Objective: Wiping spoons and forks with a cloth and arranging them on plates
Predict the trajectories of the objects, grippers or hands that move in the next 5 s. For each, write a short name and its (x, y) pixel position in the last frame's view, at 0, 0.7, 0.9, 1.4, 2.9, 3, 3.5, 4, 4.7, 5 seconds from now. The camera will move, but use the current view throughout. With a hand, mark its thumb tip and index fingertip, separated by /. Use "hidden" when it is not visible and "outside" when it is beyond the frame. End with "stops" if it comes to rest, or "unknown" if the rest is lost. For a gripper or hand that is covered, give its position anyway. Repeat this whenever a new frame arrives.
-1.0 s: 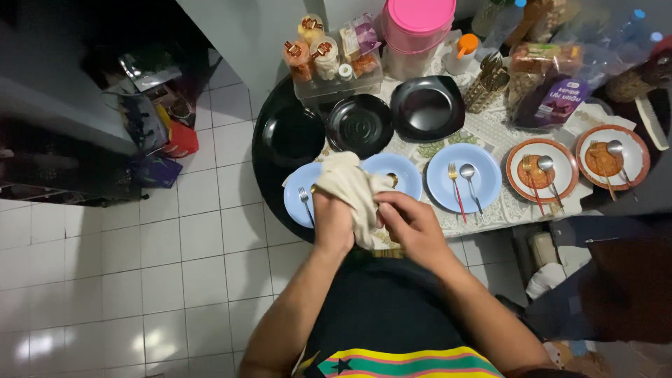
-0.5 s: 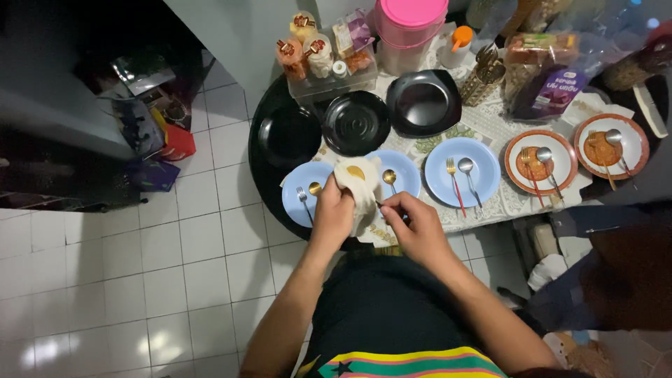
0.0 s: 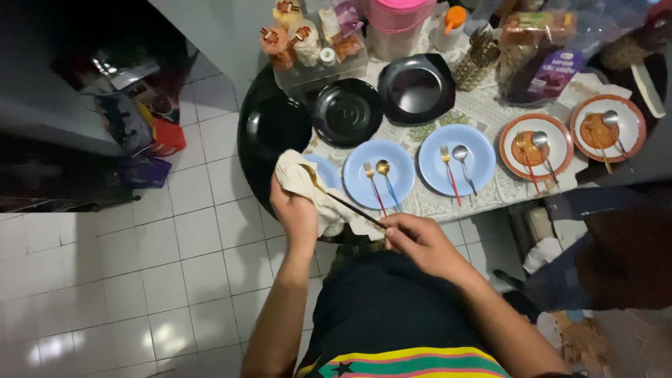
cream cloth: (315, 195) (346, 193) (352, 201) (356, 195) (388, 143) (382, 144) (373, 135) (365, 137) (336, 117) (307, 106)
gold spoon with dark handle: (341, 201) (426, 120) (436, 112) (433, 96) stops
gold fork: hidden hidden hidden hidden hidden hidden (491, 56) (548, 46) (393, 78) (313, 94)
left hand: (295, 170)/(294, 160) (325, 191)/(323, 180) (333, 192)/(328, 183) (340, 190)/(337, 187) (370, 141)/(367, 139) (370, 138)/(367, 137) (362, 129)/(361, 128) (358, 125)/(357, 125) (325, 107)/(326, 104) (279, 97)/(281, 93)
right hand: (390, 231)/(378, 228) (443, 150)/(438, 153) (442, 135)/(438, 134) (443, 129)/(440, 123) unknown

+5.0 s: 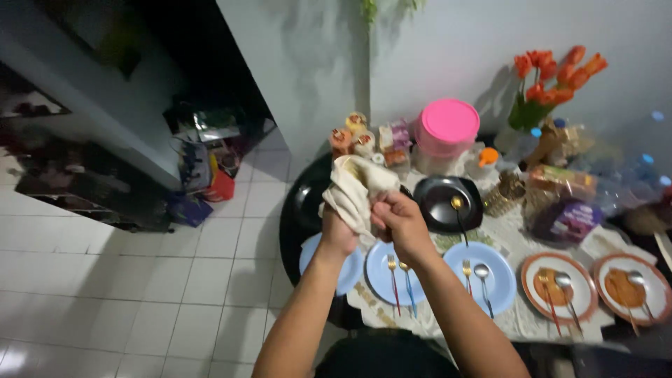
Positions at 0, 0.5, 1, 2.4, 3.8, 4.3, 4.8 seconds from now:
cream cloth: (357, 191) (306, 208) (267, 235) (256, 364) outside outside (321, 328)
gold fork: (364, 184) (342, 202) (317, 222) (215, 335) outside (230, 349) (271, 290)
left hand: (339, 179)/(341, 177) (284, 191)/(287, 188) (248, 224)/(252, 221) (202, 351)/(208, 347) outside (259, 374)/(261, 361) (309, 313)/(313, 319)
right hand: (376, 208)/(378, 206) (337, 226)/(325, 230) (334, 244)/(323, 247) (261, 348)/(249, 353) outside (297, 368)/(294, 372) (327, 321)/(320, 325)

